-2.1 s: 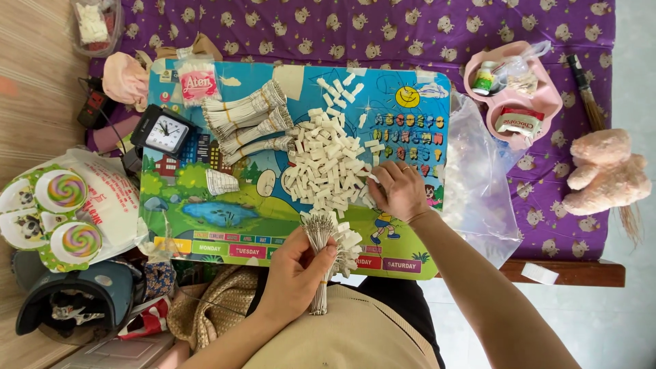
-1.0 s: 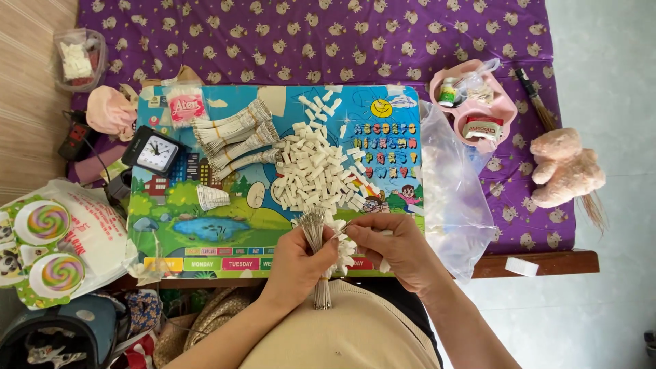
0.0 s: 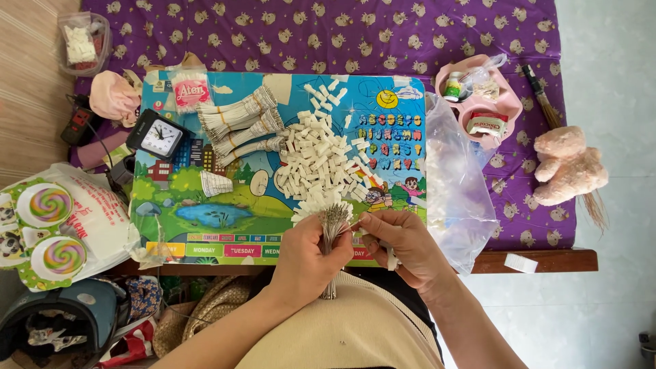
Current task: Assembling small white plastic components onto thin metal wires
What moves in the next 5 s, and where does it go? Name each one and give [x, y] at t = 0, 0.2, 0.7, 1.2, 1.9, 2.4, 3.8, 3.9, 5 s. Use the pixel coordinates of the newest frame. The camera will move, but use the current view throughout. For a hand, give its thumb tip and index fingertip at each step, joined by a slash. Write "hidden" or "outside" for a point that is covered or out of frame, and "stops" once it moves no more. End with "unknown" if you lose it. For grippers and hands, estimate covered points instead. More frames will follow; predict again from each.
handful of small white plastic pieces: [388, 253] [386, 255] [390, 256] [375, 261] [389, 231] [390, 240] [368, 243] [368, 244] [376, 241]
left hand: [347, 236]/[335, 250] [348, 236]/[333, 250] [347, 237]/[333, 249] [347, 237]/[337, 249] [348, 237]/[344, 234] [347, 236]/[340, 240] [346, 226]/[343, 235] [344, 224]/[341, 233] [343, 220]/[348, 217]
right hand: [362, 219]/[352, 227] [359, 219]/[354, 234] [364, 216]/[358, 218] [353, 215]/[357, 232] [390, 223]/[375, 204] [378, 219]/[368, 207] [365, 215]/[355, 220] [363, 213]/[352, 220] [369, 207]/[360, 208]

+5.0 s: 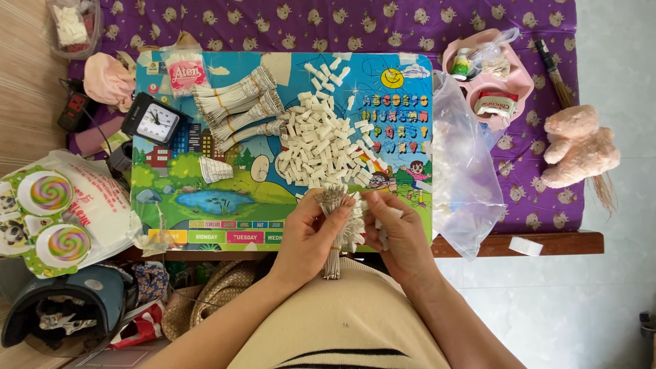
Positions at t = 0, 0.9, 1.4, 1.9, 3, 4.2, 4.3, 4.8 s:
handful of small white plastic pieces: [380, 228] [392, 221] [382, 224] [387, 217] [397, 231] [383, 239] [391, 237] [400, 210]
left hand: [346, 207]/[352, 204] [357, 227]/[348, 236] [354, 225]/[344, 239] [353, 209]/[356, 212] [353, 222]/[351, 220] [350, 225]/[351, 228] [356, 216]/[358, 218] [354, 227]/[350, 223]
right hand: [373, 193]/[364, 194] [390, 191]/[375, 208] [377, 190]/[369, 209] [395, 181]/[376, 195] [384, 211]/[367, 204] [367, 208]/[364, 218] [377, 202]/[370, 212] [388, 213]/[382, 188]

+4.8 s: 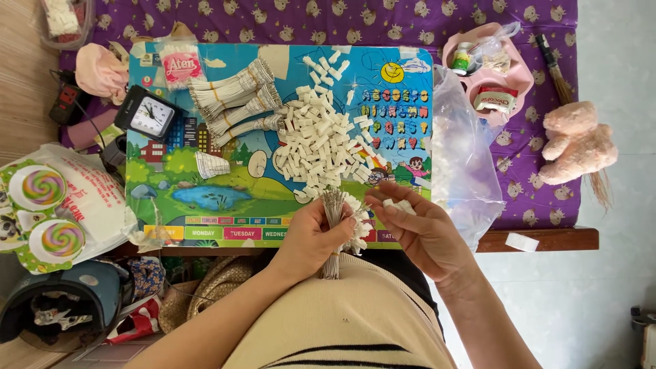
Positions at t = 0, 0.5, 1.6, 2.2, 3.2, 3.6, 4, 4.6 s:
handful of small white plastic pieces: [400, 208] [382, 213] [378, 215] [370, 218] [391, 208] [380, 215] [385, 218] [364, 222]
left hand: [354, 225]/[349, 221] [352, 225]/[345, 224] [348, 218]/[341, 228] [347, 218]/[342, 232] [349, 217]/[350, 216] [349, 227]/[347, 229] [353, 228]/[344, 237] [349, 226]/[340, 239]
right hand: [388, 211]/[382, 186] [371, 216]/[364, 198] [380, 204]/[372, 189] [372, 210]/[368, 198] [393, 211]/[382, 188] [389, 210]/[376, 207] [386, 203]/[378, 212] [363, 209]/[359, 221]

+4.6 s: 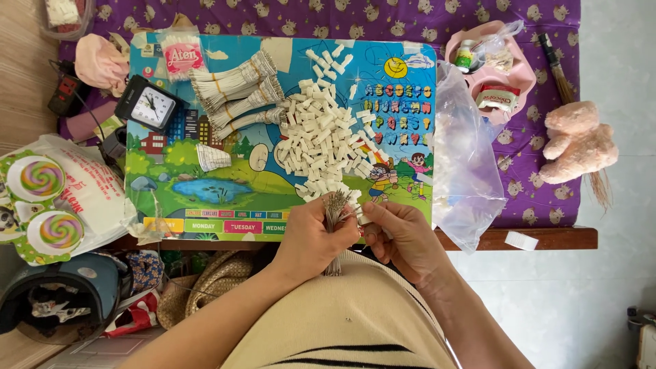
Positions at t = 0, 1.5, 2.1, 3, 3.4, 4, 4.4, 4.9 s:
bundle of thin wires with white plastic tips: [334, 222] [333, 222] [332, 222] [334, 222] [334, 225] [320, 225] [319, 219] [320, 215]
handful of small white plastic pieces: [367, 216] [386, 212] [371, 211] [365, 208] [360, 210] hidden hidden hidden
left hand: [352, 219]/[343, 233] [358, 223]/[348, 225] [351, 213]/[344, 224] [352, 219]/[345, 228] [351, 218]/[347, 224] [323, 215]/[324, 220] [323, 211]/[324, 214] [326, 210]/[324, 212]
right hand: [366, 203]/[362, 215] [389, 210]/[373, 201] [382, 212]/[377, 204] [376, 204]/[368, 200] [371, 208]/[367, 203] [343, 190]/[363, 129] [342, 167]/[350, 122] [357, 142]/[362, 142]

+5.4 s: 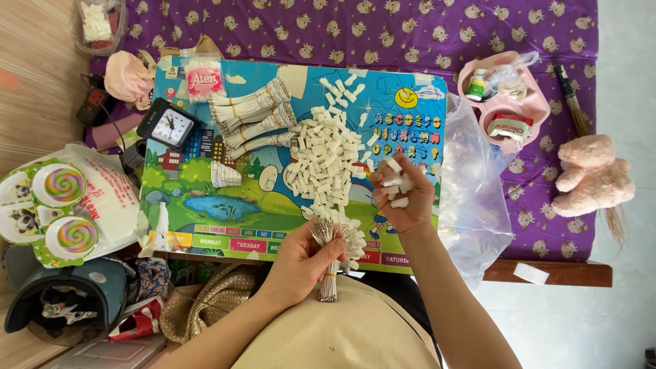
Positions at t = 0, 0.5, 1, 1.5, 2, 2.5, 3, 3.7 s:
handful of small white plastic pieces: [398, 183] [393, 206] [388, 231] [385, 234] [386, 239] [399, 238] [394, 239] [390, 239]
right hand: [403, 160]/[399, 160] [375, 195]/[366, 178] [355, 232]/[355, 222] [357, 224]/[358, 217] [361, 235]/[355, 218] [372, 232]/[365, 219] [360, 232]/[355, 222] [350, 235]/[347, 231]

